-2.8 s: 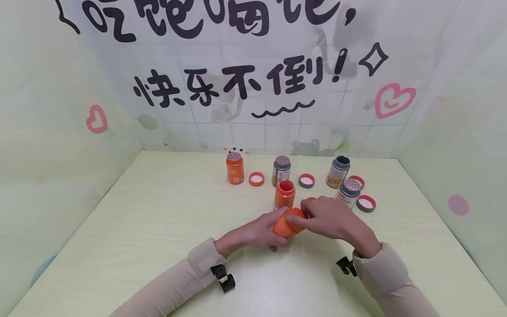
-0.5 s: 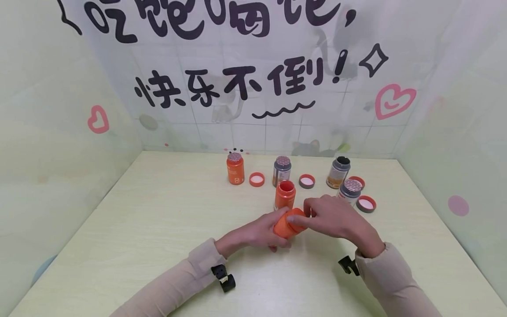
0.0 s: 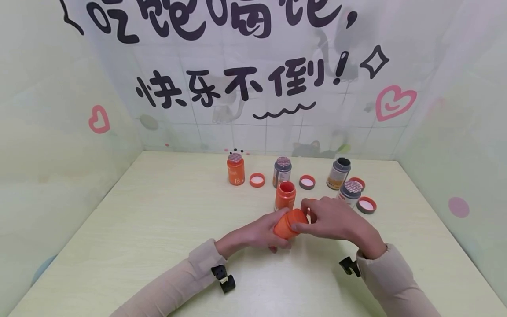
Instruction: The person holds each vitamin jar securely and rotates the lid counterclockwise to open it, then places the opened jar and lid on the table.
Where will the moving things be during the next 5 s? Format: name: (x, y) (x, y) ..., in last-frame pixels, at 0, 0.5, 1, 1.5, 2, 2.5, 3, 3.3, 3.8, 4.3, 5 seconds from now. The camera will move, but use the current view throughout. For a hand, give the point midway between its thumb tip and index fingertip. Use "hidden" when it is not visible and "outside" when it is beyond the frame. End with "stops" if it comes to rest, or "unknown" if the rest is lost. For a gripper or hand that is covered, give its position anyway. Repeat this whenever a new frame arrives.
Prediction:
orange vitamin jar: (284, 228) (284, 228) (285, 228) (285, 228) (285, 228) (284, 229) (284, 228) (279, 219) (233, 196) (223, 193) (225, 193)
orange jar lid: (298, 219) (297, 220) (298, 220) (298, 220) (298, 220) (298, 220) (298, 221) (301, 212) (295, 209) (257, 186) (250, 206)
left hand: (288, 233) (288, 233) (287, 234) (288, 234) (287, 234) (288, 234) (287, 234) (281, 227) (236, 195) (224, 190) (224, 191)
right hand: (291, 224) (293, 222) (291, 222) (292, 224) (292, 227) (287, 221) (287, 224) (289, 216) (282, 211) (247, 191) (240, 206)

